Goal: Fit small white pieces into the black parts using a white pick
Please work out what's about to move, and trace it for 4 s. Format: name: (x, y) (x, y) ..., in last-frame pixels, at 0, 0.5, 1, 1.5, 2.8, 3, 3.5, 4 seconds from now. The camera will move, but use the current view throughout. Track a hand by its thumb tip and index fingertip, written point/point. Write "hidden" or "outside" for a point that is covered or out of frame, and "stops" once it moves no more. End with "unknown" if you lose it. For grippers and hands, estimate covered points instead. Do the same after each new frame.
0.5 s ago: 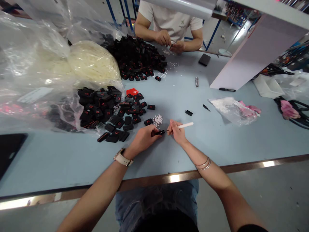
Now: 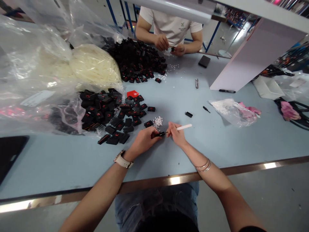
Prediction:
white pick: (182, 128) (181, 128) (181, 127) (187, 125) (203, 118) (196, 119) (187, 126) (176, 138)
small black plastic part: (159, 134) (159, 134) (159, 134) (143, 128) hidden hidden hidden hidden
small black plastic part: (189, 114) (189, 114) (189, 114) (189, 114) (189, 114) (189, 114) (178, 119) (163, 135)
left hand: (160, 136)/(156, 137) (161, 136)/(156, 137) (160, 137)/(156, 137) (150, 125)/(147, 118) (145, 122)/(146, 122) (151, 126)/(151, 125) stops
right hand: (169, 122)/(168, 135) (170, 121)/(169, 135) (171, 120)/(170, 134) (174, 118)/(176, 128) (196, 109)/(199, 114) (189, 117)/(194, 116) (180, 122)/(184, 122) (165, 138)/(171, 137)

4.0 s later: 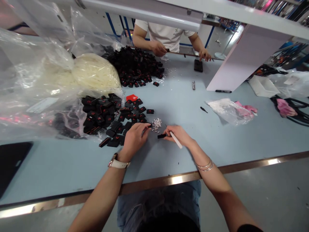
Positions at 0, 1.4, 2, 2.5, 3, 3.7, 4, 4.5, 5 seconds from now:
white pick: (175, 139) (167, 138) (167, 137) (170, 135) (168, 136) (168, 136) (170, 136) stops
left hand: (150, 128)/(151, 126) (155, 131)/(156, 132) (154, 132)/(156, 134) (156, 131)/(157, 132) (155, 132)/(156, 133) (148, 130)/(149, 132) (153, 131)/(154, 131) (156, 131)/(155, 132) (156, 132)/(154, 132)
right hand: (164, 139)/(170, 138) (160, 133)/(162, 135) (160, 135)/(163, 135) (159, 132)/(165, 132) (161, 133)/(163, 134) (161, 132)/(165, 133) (161, 131)/(166, 131) (158, 132)/(166, 131) (157, 132)/(167, 131)

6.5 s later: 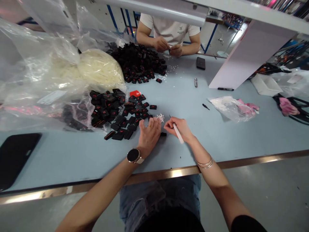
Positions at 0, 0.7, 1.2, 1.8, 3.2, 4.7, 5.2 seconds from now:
white pick: (177, 131) (177, 136) (176, 136) (174, 137) (174, 137) (182, 124) (178, 126)
left hand: (156, 127)/(161, 119) (157, 136)/(161, 130) (159, 135)/(159, 136) (158, 134)/(157, 135) stops
right hand: (167, 128)/(173, 128) (168, 133)/(173, 134) (166, 132)/(171, 133) (162, 131)/(169, 134) (163, 132)/(169, 134) (175, 117)/(170, 128) (168, 122)/(167, 132)

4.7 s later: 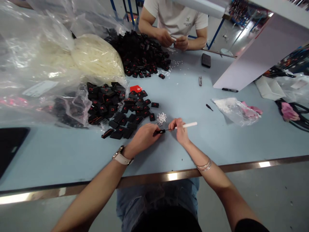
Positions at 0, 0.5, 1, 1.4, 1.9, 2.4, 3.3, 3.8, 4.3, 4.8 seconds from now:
right hand: (180, 118)/(172, 129) (172, 123)/(169, 133) (172, 120)/(169, 132) (172, 117)/(169, 130) stops

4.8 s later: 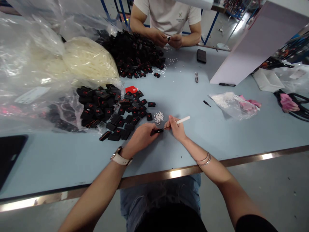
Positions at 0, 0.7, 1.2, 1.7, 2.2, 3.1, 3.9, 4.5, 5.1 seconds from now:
white pick: (181, 121) (181, 121) (180, 122) (174, 131) (181, 123) (180, 122) (183, 121) (174, 128) (170, 128)
small black plastic part: (159, 131) (159, 131) (159, 131) (158, 131) (159, 131) (159, 131) (161, 131) (163, 123) (164, 122)
left hand: (156, 133)/(156, 133) (157, 133)/(157, 133) (156, 133)/(157, 133) (157, 133)/(155, 134) (156, 133)/(156, 133) (156, 133)/(156, 133) (159, 133)/(160, 127) (132, 117)/(126, 121) (137, 121)/(134, 121)
right hand: (170, 115)/(167, 128) (169, 116)/(167, 128) (169, 117)/(167, 129) (162, 124)/(165, 133) (169, 116)/(167, 128) (168, 117)/(166, 129) (170, 114)/(171, 122) (160, 120)/(168, 123) (162, 125)/(167, 124)

